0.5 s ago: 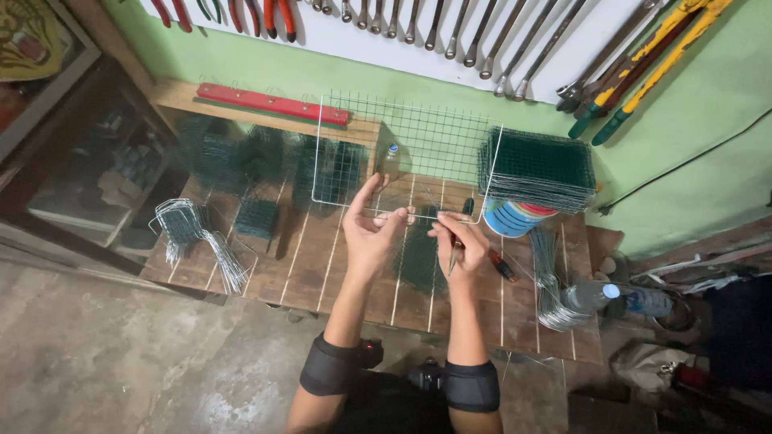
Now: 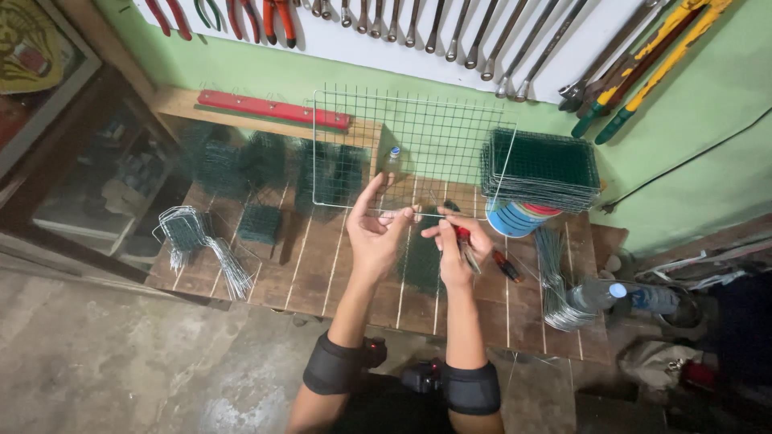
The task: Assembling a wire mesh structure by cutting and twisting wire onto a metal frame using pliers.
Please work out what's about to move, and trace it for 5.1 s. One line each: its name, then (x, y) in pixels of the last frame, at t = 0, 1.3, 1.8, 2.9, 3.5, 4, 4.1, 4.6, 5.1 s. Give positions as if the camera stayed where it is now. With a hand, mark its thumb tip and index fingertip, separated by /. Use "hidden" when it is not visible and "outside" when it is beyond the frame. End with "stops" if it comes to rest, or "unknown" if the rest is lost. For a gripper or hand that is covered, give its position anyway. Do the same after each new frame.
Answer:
green wire mesh panel with rectangular metal frame: (410, 153) (418, 163) (421, 168) (422, 173) (397, 162) (415, 168) stops
red-handled needle-nose pliers: (466, 245) (473, 250) (476, 250) (471, 246) (465, 248) (459, 242) (464, 240) (463, 233) (467, 227)
left hand: (408, 211)/(381, 174) (412, 217)/(387, 182) (415, 220)/(394, 188) (410, 225)/(382, 185) (395, 216)/(347, 173) (404, 218)/(359, 174) stops
right hand: (443, 223)/(444, 220) (454, 223)/(463, 223) (452, 222)/(466, 222) (449, 230)/(462, 220) (458, 234)/(449, 233) (433, 248)/(456, 224) (441, 236)/(459, 223) (438, 233)/(457, 219) (437, 237)/(454, 217)

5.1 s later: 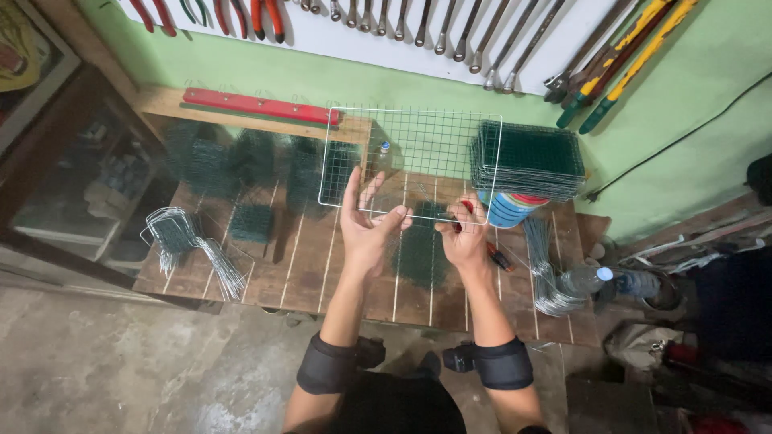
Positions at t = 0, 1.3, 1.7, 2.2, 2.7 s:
green wire mesh panel with rectangular metal frame: (410, 164) (388, 162) (397, 159) (408, 177) (408, 181)
left hand: (399, 211)/(356, 169) (393, 210)/(345, 182) (390, 207)/(346, 166) (393, 210)/(362, 180) (394, 212)/(363, 185)
right hand: (433, 228)/(447, 208) (430, 216)/(422, 238) (426, 219)/(447, 202) (423, 224)/(447, 211) (421, 227)/(447, 218)

